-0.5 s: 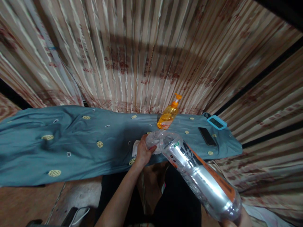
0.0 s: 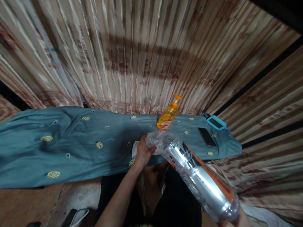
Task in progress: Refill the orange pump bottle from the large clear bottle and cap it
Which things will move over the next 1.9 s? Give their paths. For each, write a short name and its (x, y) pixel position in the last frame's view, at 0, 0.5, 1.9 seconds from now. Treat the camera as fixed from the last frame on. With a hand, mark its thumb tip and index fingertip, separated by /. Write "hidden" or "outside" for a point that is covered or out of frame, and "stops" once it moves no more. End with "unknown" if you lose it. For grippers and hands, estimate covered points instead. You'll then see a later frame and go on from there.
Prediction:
left hand: (155, 147)/(150, 137) (156, 147)/(146, 131) (157, 141)/(151, 130)

